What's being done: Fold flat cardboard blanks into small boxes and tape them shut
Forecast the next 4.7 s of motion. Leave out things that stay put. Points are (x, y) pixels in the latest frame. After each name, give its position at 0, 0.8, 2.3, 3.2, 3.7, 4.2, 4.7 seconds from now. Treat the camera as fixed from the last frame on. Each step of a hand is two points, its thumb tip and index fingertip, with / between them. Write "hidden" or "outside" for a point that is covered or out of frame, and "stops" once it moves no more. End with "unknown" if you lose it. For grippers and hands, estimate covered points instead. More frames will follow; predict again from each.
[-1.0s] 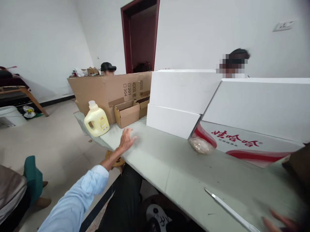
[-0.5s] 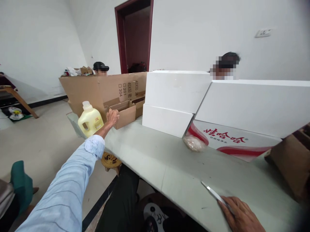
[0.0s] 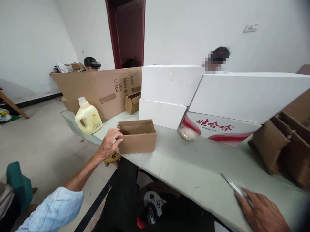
small brown cardboard box: (137, 137) (157, 177) (156, 160) (154, 164) stops
white utility knife: (236, 189) (236, 189) (236, 189) (226, 170) (179, 171) (177, 170) (184, 167)
left hand: (121, 138)/(122, 138) (134, 164)/(139, 154) (135, 169)/(140, 147) (134, 174)/(139, 157) (134, 175)/(141, 159) stops

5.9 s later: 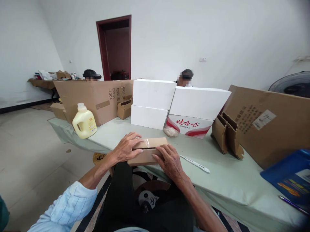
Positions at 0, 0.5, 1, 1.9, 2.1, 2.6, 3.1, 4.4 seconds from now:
left hand: (141, 151)/(145, 143) (145, 148)/(148, 144) (145, 148)/(146, 149) (147, 147)/(146, 150) (146, 143)/(145, 145) (145, 131)/(141, 133) (140, 124)/(137, 126) (147, 147)/(148, 150)
right hand: (155, 154)/(155, 150) (153, 153)/(155, 146) (153, 152)/(153, 145) (151, 153)/(151, 146) (151, 154)/(151, 148) (151, 154)/(150, 147) (152, 147)/(151, 139) (153, 138)/(150, 133)

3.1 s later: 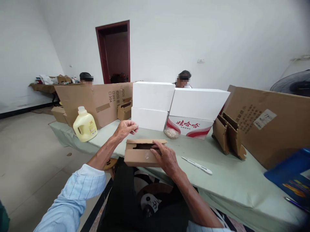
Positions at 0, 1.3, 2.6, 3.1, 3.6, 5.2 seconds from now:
small brown cardboard box: (144, 153) (146, 149) (145, 151) (146, 151) (146, 153) (156, 164)
left hand: (140, 127)/(137, 129) (148, 150)/(148, 153) (146, 142)/(146, 143) (145, 142)/(145, 144) (144, 145)/(143, 150) (160, 125)/(158, 125)
right hand: (153, 149)/(151, 142) (153, 140)/(150, 136) (153, 141)/(150, 136) (153, 142)/(150, 137) (153, 142)/(150, 137) (165, 164)/(162, 156)

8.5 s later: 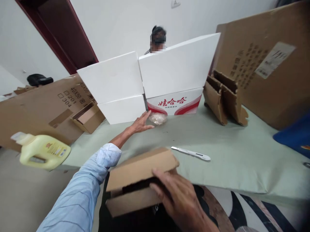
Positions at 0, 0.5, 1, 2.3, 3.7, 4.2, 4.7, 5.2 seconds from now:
small brown cardboard box: (140, 180) (126, 167) (123, 174) (130, 159) (226, 112) (214, 95) (217, 96) (217, 96)
left hand: (153, 128)/(152, 113) (114, 179)/(121, 161) (98, 192)/(117, 158) (109, 148)/(93, 141) (118, 163)/(118, 162) (120, 161)/(120, 163) (133, 146)/(132, 144) (156, 117)/(154, 120)
right hand: (157, 182)/(151, 171) (139, 152)/(137, 142) (146, 174)/(137, 158) (152, 164)/(157, 145) (239, 131)/(234, 133) (221, 110)/(219, 110) (189, 129)/(188, 126) (172, 139)/(172, 134)

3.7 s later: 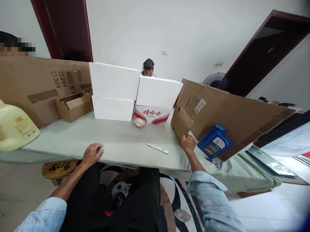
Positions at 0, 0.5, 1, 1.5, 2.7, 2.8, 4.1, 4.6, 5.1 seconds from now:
small brown cardboard box: (181, 124) (177, 114) stops
ball of crumpled clear tape: (139, 122) (139, 122) (139, 122) (141, 123) (129, 150) (128, 156) (109, 181) (105, 170) (100, 176)
left hand: (102, 150)/(102, 149) (104, 148)/(103, 150) (119, 137)/(118, 136) (140, 120)/(137, 122) (130, 154)/(124, 142) (129, 161)/(124, 146) (109, 168)/(115, 157) (92, 157)/(100, 149) (96, 167)/(101, 151)
right hand: (185, 136)/(183, 138) (179, 124)/(178, 124) (160, 132)/(160, 131) (149, 137)/(149, 134) (138, 149)/(140, 144) (136, 149)/(138, 144) (111, 156)/(119, 165) (120, 159)/(114, 160) (115, 161)/(118, 174)

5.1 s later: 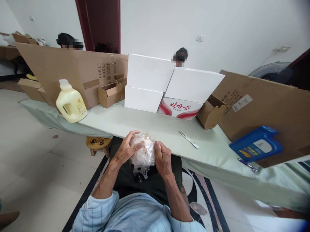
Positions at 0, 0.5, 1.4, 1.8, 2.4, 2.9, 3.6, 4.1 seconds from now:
ball of crumpled clear tape: (143, 151) (146, 151) (148, 150) (147, 148) (145, 145) (148, 144) (146, 145) (146, 141)
right hand: (156, 142)/(156, 153) (161, 137)/(156, 147) (160, 136)/(155, 144) (159, 137)/(161, 150) (166, 142)/(161, 136) (159, 144)/(153, 139) (157, 142)/(154, 135) (158, 143)/(156, 134)

